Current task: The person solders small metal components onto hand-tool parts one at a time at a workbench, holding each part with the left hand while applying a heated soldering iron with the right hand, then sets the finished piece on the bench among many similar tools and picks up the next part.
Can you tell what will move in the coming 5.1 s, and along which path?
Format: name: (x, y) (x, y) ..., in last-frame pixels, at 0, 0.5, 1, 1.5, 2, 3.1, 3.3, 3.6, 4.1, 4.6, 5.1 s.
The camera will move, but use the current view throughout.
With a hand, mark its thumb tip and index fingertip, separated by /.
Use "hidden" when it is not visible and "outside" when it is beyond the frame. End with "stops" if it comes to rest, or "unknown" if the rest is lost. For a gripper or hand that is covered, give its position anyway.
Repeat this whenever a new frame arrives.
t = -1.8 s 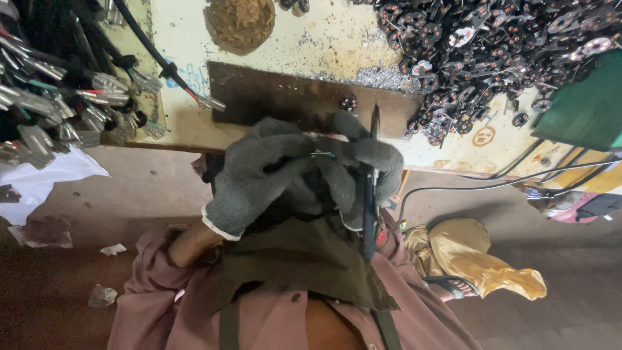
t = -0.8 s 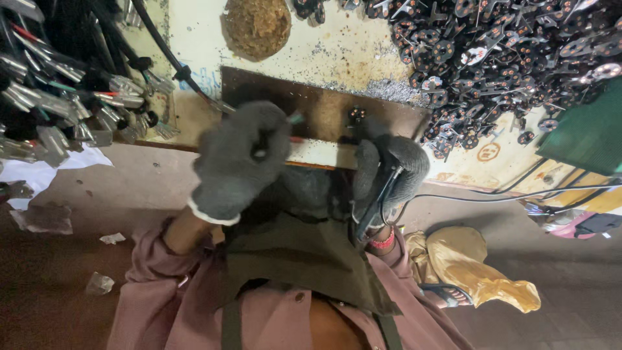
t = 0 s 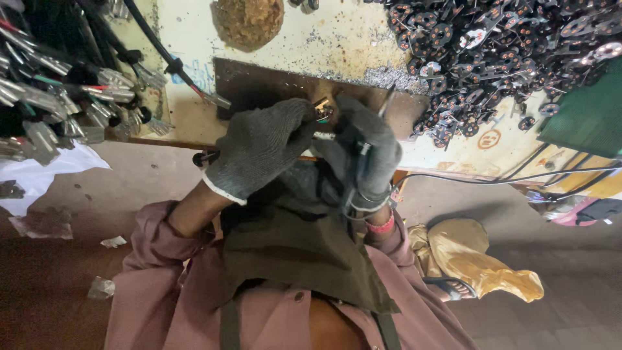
soldering iron with blue handle: (363, 154) (362, 176) (357, 175) (358, 173) (359, 174) (356, 172) (361, 170) (422, 180) (383, 156) (355, 139) (369, 164)
black cable with red and green wires: (210, 157) (210, 157) (213, 159) (218, 157) (219, 157) (217, 158) (217, 158) (208, 157) (211, 154) (216, 148) (300, 126)
small black contact disc with metal tab: (324, 110) (324, 111) (325, 110) (326, 110) (326, 111) (325, 110) (327, 112) (318, 113) (325, 117) (318, 108) (311, 100)
left hand: (307, 129)/(303, 117) (311, 128)/(310, 115) (320, 124)/(318, 114) (320, 125)/(319, 113) (319, 126)/(320, 113) (319, 130)/(317, 118) (317, 128)/(317, 118) (310, 122)/(310, 115) (321, 122)/(312, 122) (329, 126)/(318, 112) (307, 135)/(297, 117)
right hand: (330, 141)/(355, 125) (344, 171)/(350, 158) (343, 168)/(347, 155) (345, 164)/(350, 153) (344, 162)/(349, 154) (335, 166)/(345, 154) (345, 158)/(354, 150) (377, 154)/(374, 146) (373, 158)/(369, 156) (342, 116)/(350, 108) (327, 146)/(342, 132)

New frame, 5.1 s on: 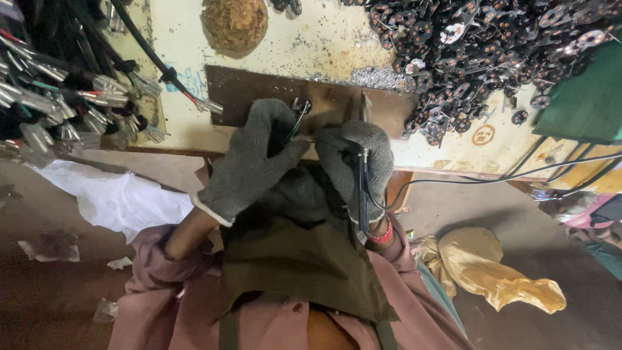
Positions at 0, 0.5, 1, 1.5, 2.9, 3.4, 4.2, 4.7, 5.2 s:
soldering iron with blue handle: (363, 165) (371, 162) (385, 162) (387, 154) (348, 157) (348, 157) (364, 148) (351, 182) (348, 181)
black cable with red and green wires: (294, 131) (311, 144) (326, 147) (311, 140) (314, 158) (311, 130) (205, 160) stops
small black contact disc with metal tab: (302, 105) (302, 110) (321, 120) (302, 107) (312, 126) (313, 119) stops
left hand: (301, 140)/(290, 123) (305, 151)/(305, 142) (323, 154)/(323, 152) (310, 145)/(306, 141) (306, 160)/(303, 149) (307, 133)/(305, 122) (305, 128)/(298, 119) (306, 128)/(298, 122) (309, 131)/(305, 120)
right hand: (321, 150)/(335, 135) (330, 148)/(351, 132) (339, 151)/(379, 133) (345, 143)/(376, 123) (339, 137)/(334, 123) (322, 138)/(332, 121) (329, 142)/(334, 126) (333, 179)/(344, 165) (327, 174)/(334, 157)

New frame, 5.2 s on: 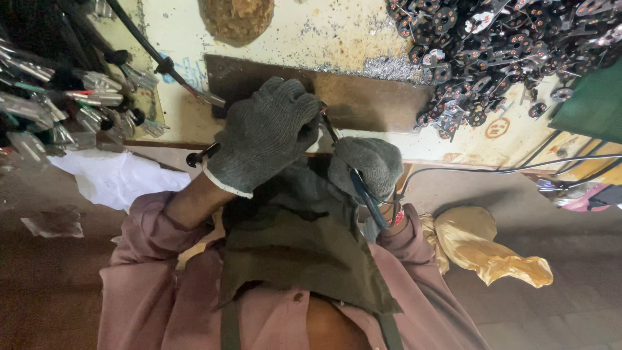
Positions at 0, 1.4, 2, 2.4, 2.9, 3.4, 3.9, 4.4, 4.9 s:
soldering iron with blue handle: (354, 173) (354, 169) (429, 127) (394, 163) (380, 140) (371, 154) (390, 162) (392, 149) (393, 136)
black cable with red and green wires: (206, 154) (205, 153) (198, 155) (197, 155) (198, 156) (212, 155) (270, 133) hidden hidden
small black contact disc with metal tab: (320, 107) (320, 108) (307, 104) (308, 102) (307, 102) (325, 109) (317, 111) hidden hidden
black cable with red and green wires: (135, 31) (135, 31) (135, 31) (135, 31) (135, 31) (135, 31) (135, 31) (135, 31) outside
small black contact disc with metal tab: hidden hidden hidden (360, 101) (373, 85) (358, 84) stops
left hand: (315, 120)/(311, 109) (312, 126)/(306, 115) (297, 107)/(290, 108) (301, 112)/(292, 105) (300, 114)/(292, 103) (317, 116)/(309, 113) (264, 136)/(256, 109) (376, 128)/(396, 87) (135, 31)/outside
right hand: (332, 165)/(341, 148) (339, 157)/(349, 149) (406, 72)/(429, 73) (365, 108)/(390, 96) (361, 110)/(368, 97) (364, 135)/(365, 125) (371, 123)/(376, 119) (379, 117)/(388, 109) (377, 113)/(381, 104)

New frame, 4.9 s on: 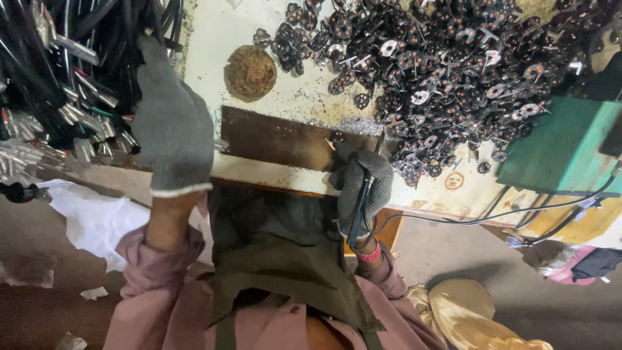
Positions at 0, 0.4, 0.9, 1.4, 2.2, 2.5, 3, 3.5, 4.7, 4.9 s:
soldering iron with blue handle: (368, 185) (392, 196) (344, 198) (352, 201) (356, 211) (335, 211) (362, 207) (357, 188) (337, 208) (334, 205)
black cable with red and green wires: (155, 34) (304, 196) (303, 167) (299, 185) (312, 188) (299, 177) (305, 185) (221, 93) (199, 179) (199, 179)
small black contact disc with metal tab: (336, 138) (336, 138) (336, 138) (336, 138) (336, 138) (336, 138) (336, 138) (331, 147) (294, 141) (294, 142)
left hand: (176, 92)/(149, 57) (267, 218)/(289, 184) (287, 182)/(289, 173) (296, 195)/(293, 180) (293, 193)/(294, 174) (285, 190)/(288, 177) (302, 193)/(301, 182) (232, 87)/(233, 91) (288, 158)/(286, 145) (289, 156)/(287, 144)
right hand: (355, 165)/(358, 159) (364, 173)/(349, 164) (329, 186)/(342, 175) (311, 190)/(332, 176) (318, 192)/(349, 178) (306, 195)/(317, 173) (323, 183)/(350, 169) (325, 159)/(353, 154) (321, 193)/(326, 176) (317, 195)/(324, 182)

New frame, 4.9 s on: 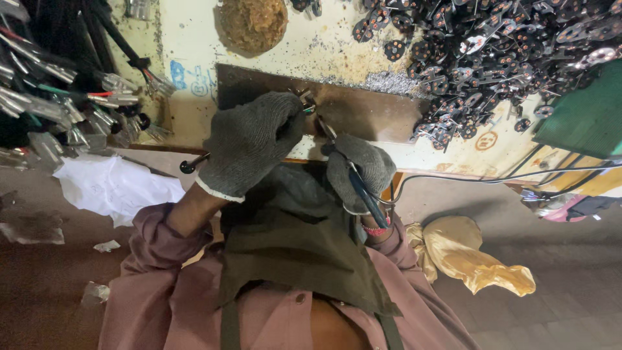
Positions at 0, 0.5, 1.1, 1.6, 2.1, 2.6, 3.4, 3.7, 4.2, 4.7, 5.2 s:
soldering iron with blue handle: (351, 171) (344, 171) (347, 167) (340, 169) (345, 167) (344, 169) (398, 188) (359, 143) (360, 177) (368, 160) (369, 158)
black cable with red and green wires: (199, 160) (200, 161) (203, 161) (203, 161) (202, 162) (203, 162) (212, 160) (211, 159) (219, 161) (315, 139) (314, 130)
small black contact disc with metal tab: (308, 103) (308, 102) (309, 102) (307, 102) (309, 103) (309, 104) (324, 116) (322, 113) (320, 106) (319, 108) (320, 99)
left hand: (299, 118)/(297, 104) (302, 119)/(299, 114) (306, 114)/(304, 106) (303, 119)/(297, 119) (305, 115)/(301, 113) (303, 121)/(301, 114) (318, 122)/(309, 124) (321, 124)/(308, 121) (317, 113)/(309, 113) (305, 141)/(306, 136) (302, 132)/(303, 122)
right hand: (331, 159)/(340, 145) (324, 163)/(331, 142) (324, 158)/(332, 141) (316, 158)/(324, 141) (325, 154)/(336, 141) (328, 156)/(337, 145) (360, 133)/(368, 123) (333, 118)/(354, 113) (362, 165)/(349, 149) (371, 140)/(352, 132) (330, 128)/(332, 115)

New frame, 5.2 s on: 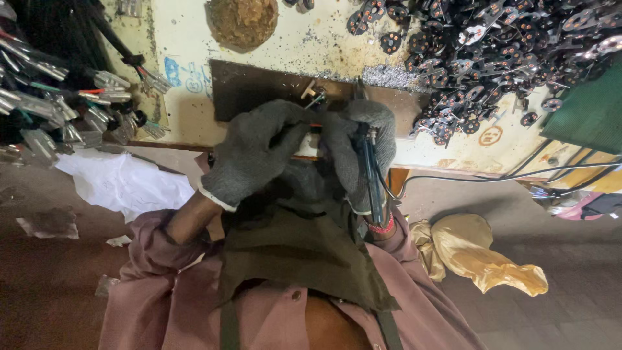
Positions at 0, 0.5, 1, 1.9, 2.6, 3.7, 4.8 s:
soldering iron with blue handle: (370, 154) (372, 155) (378, 154) (348, 151) (351, 142) (349, 173) (352, 171)
black cable with red and green wires: (313, 125) (311, 123) (228, 78) (311, 128) (206, 156) (210, 159) (211, 159)
small black contact disc with metal tab: (317, 94) (314, 104) (191, 32) hidden hidden (314, 110) (314, 112)
left hand: (300, 127)/(301, 117) (296, 123)/(292, 116) (227, 84)/(220, 86) (303, 133)/(307, 116) (309, 120)/(302, 110) (306, 131)/(308, 117) (310, 139)/(308, 123)
right hand: (330, 124)/(332, 110) (337, 139)/(363, 125) (341, 122)/(360, 112) (316, 129)/(334, 109) (317, 124)/(330, 106) (327, 157)/(340, 150) (333, 156)/(344, 145)

